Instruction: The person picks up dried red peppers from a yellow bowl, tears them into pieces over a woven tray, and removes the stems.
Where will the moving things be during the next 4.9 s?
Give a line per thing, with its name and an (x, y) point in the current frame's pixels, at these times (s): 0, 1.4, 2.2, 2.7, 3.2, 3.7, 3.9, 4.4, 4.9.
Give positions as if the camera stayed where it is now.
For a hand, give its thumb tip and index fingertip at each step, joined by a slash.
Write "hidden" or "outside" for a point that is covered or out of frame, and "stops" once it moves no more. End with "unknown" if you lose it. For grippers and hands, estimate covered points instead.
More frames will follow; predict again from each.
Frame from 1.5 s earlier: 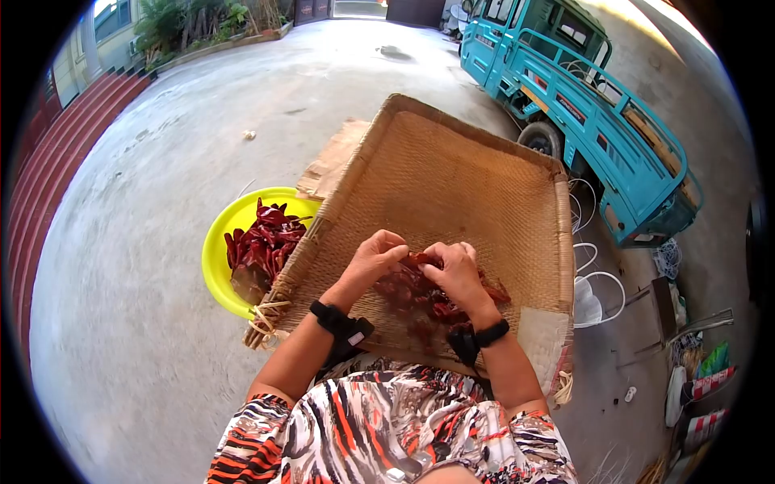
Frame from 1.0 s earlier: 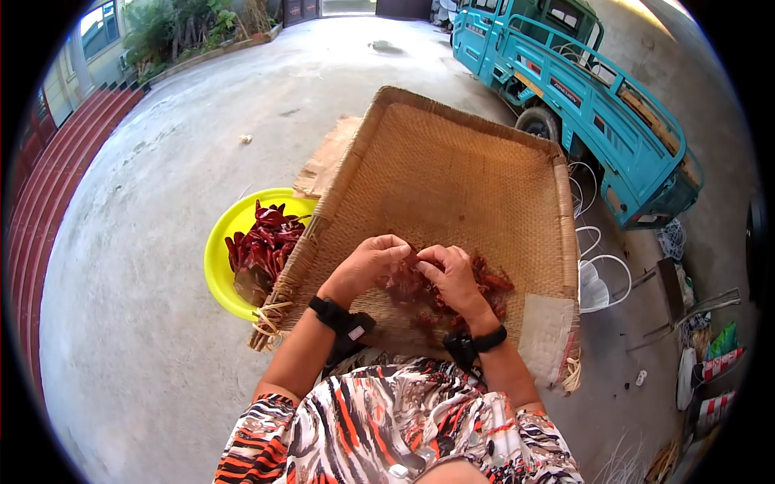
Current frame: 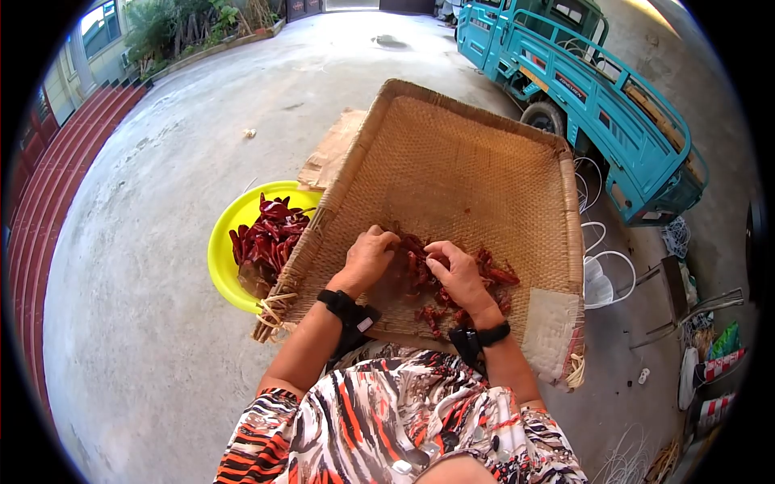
dried red pepper: hidden (504, 274) (428, 261) (367, 201) hidden hidden hidden hidden hidden
dried red pepper: hidden hidden hidden hidden (466, 268) (435, 257) (431, 260) hidden hidden
left hand: (392, 254)/(394, 245) (299, 192)/(318, 187) (419, 253)/(421, 253) (352, 204)/(355, 207) (341, 201)/(336, 192) (431, 262)/(432, 263) (422, 252)/(422, 257) (334, 202)/(318, 190) (426, 257)/(426, 257)
right hand: (430, 261)/(430, 249) (509, 280)/(512, 268) (435, 273)/(433, 264) (480, 250)/(483, 238) (469, 278)/(472, 265) (437, 273)/(438, 255) (442, 267)/(442, 254) (460, 265)/(454, 255) (453, 252)/(451, 245)

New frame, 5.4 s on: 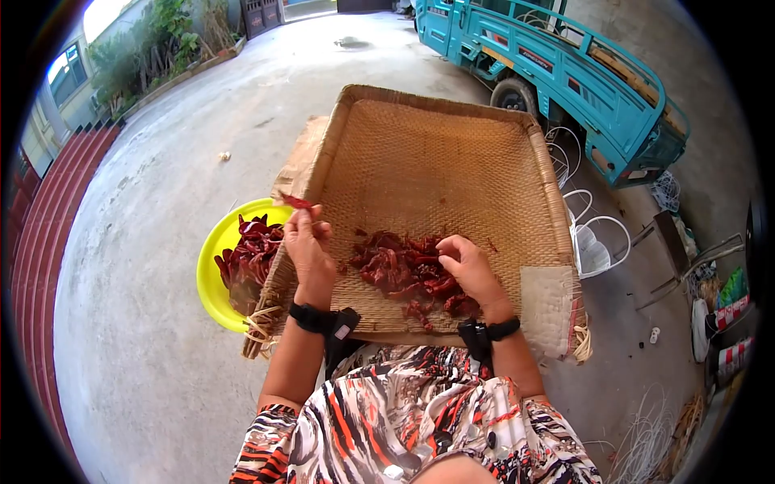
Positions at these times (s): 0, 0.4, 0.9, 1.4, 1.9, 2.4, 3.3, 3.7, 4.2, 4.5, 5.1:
dried red pepper: hidden (426, 250) (405, 252) (401, 244) hidden hidden hidden hidden hidden hidden hidden
dried red pepper: hidden hidden hidden hidden hidden (422, 244) (323, 208) hidden hidden hidden hidden
large dried red pepper: hidden hidden hidden hidden hidden hidden hidden hidden (437, 264) (408, 259) (300, 194)
left hand: (301, 211)/(303, 211) (334, 215)/(339, 209) (399, 249)/(401, 247) (386, 233)/(390, 243) (288, 213)/(292, 205) (392, 235)/(393, 230) (324, 215)/(323, 208) (293, 210)/(300, 203) (395, 249)/(397, 241) (402, 255)/(404, 250) (288, 214)/(298, 211)
right hand: (441, 258)/(440, 247) (436, 260)/(433, 249) (417, 259)/(413, 248) (442, 235)/(441, 222) (437, 245)/(430, 230) (428, 242)/(427, 234) (451, 264)/(450, 257) (454, 287)/(447, 275) (446, 271)/(443, 262) (422, 265)/(418, 254) (475, 237)/(473, 231)

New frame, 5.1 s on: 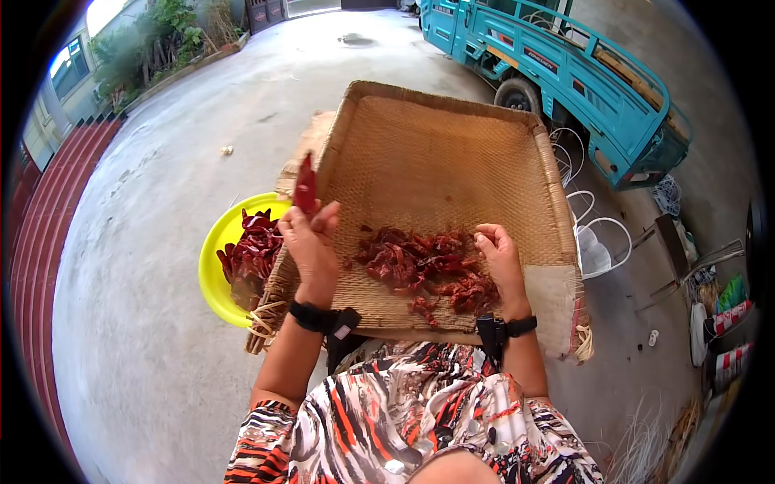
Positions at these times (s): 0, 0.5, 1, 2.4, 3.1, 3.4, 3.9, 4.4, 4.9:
dried red pepper: hidden (461, 262) (418, 259) hidden hidden hidden hidden hidden hidden
dried red pepper: hidden hidden hidden (441, 245) (414, 252) (310, 196) hidden hidden hidden
dried red pepper: hidden hidden hidden hidden hidden hidden hidden (409, 253) (393, 226)
left hand: (293, 208)/(302, 205) (336, 210)/(341, 205) (406, 253)/(409, 251) (389, 238)/(392, 234) (406, 258)/(407, 260) (322, 210)/(326, 209) (342, 214)/(347, 208) (405, 255)/(407, 262) (382, 231)/(388, 240)
right hand: (480, 235)/(477, 229) (471, 266)/(466, 257) (431, 267)/(427, 256) (446, 252)/(447, 239) (420, 251)/(417, 252) (472, 239)/(474, 231) (477, 242)/(479, 232) (415, 245)/(416, 242) (445, 226)/(439, 223)

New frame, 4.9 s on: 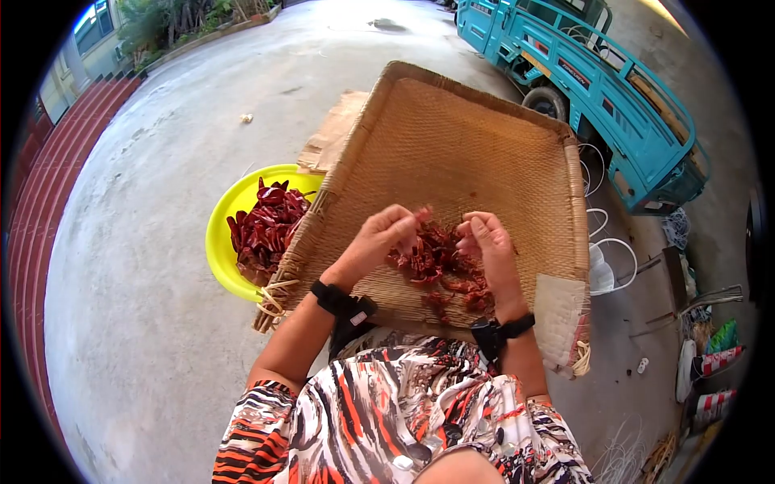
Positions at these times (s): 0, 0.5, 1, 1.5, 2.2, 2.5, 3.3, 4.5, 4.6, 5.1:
dried red pepper: hidden hidden (464, 246) (429, 257) hidden hidden hidden hidden hidden hidden
dried red pepper: hidden hidden hidden hidden hidden hidden hidden (460, 234) (457, 231) (430, 236)
left hand: (410, 219)/(414, 229) (327, 186)/(335, 179) (407, 218)/(409, 219) (426, 251)/(427, 255) (338, 185)/(362, 185) (350, 192)/(365, 195) (395, 217)/(402, 219) (410, 227)/(413, 229) (413, 230)/(416, 232) (419, 234)/(419, 238)
right hand: (472, 223)/(466, 220) (479, 246)/(476, 232) (470, 248)/(469, 243) (438, 255)/(436, 247) (516, 246)/(523, 241) (509, 247)/(513, 247) (392, 176)/(391, 170) (460, 235)/(462, 226) (458, 230)/(457, 225) (442, 225)/(439, 224)

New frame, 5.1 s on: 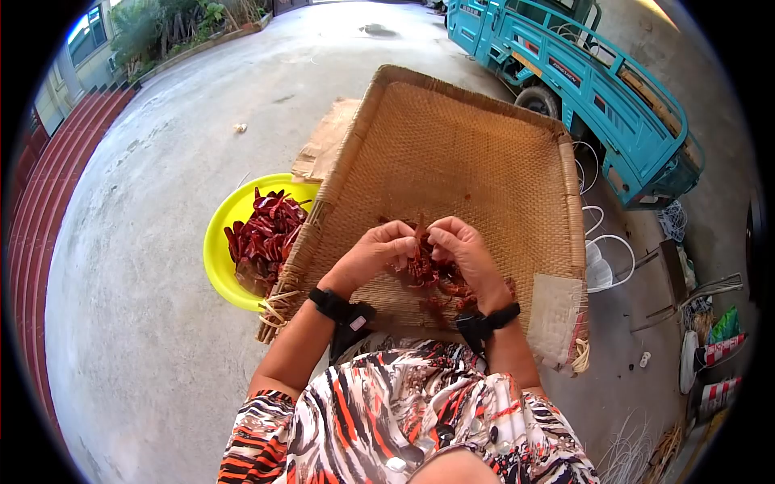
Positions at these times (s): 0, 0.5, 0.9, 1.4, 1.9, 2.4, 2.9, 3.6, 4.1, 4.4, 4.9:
dried red pepper: hidden hidden (444, 245) (416, 249) (330, 195) hidden hidden hidden hidden hidden hidden
dark dried red pepper: hidden hidden hidden hidden hidden (438, 253) (412, 242) (418, 238) (418, 238) (419, 238) (375, 222)
left hand: (412, 239)/(412, 243) (346, 201)/(356, 200) (393, 222)/(397, 221) (415, 241)/(414, 244) (319, 201)/(329, 197) (348, 202)/(353, 196) (417, 251)/(419, 236) (412, 241)/(413, 242) (413, 242)/(413, 240) (412, 243)/(410, 239) (389, 221)/(391, 213)
right hand: (435, 229)/(432, 229) (457, 233)/(462, 221) (443, 239)/(449, 231) (419, 248)/(419, 238) (459, 228)/(458, 223) (443, 259)/(446, 249) (423, 246)/(423, 238) (429, 238)/(426, 234) (433, 236)/(428, 231) (439, 232)/(434, 227) (440, 235)/(437, 230)

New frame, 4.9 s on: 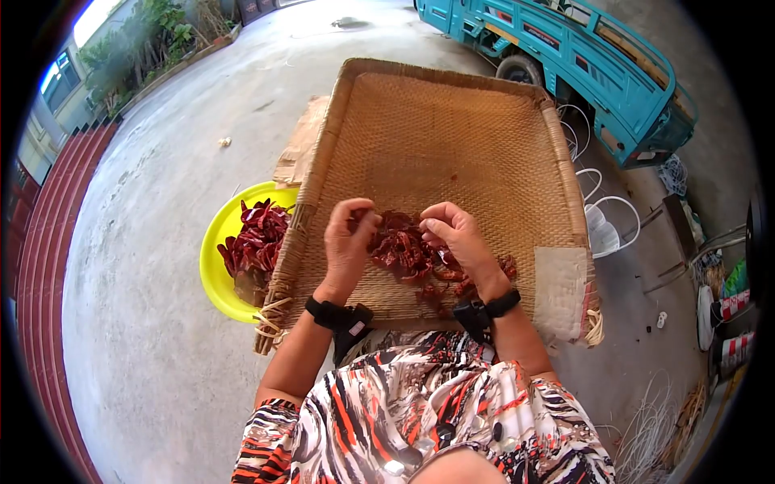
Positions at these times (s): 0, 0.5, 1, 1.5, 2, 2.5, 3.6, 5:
small dried red pepper: hidden hidden hidden (427, 268) (427, 250) (426, 250) (402, 253) hidden
left hand: (371, 215)/(372, 206) (266, 211)/(248, 191) (421, 288)/(434, 269) (422, 274)/(423, 264) (416, 255)/(418, 243) (425, 257)/(425, 240) (402, 250)/(401, 242) (396, 208)/(397, 203)
right hand: (427, 222)/(424, 217) (467, 240)/(466, 231) (485, 265)/(486, 252) (504, 268)/(516, 271) (440, 268)/(437, 246) (430, 247)/(430, 244) (407, 255)/(410, 247) (416, 228)/(424, 206)

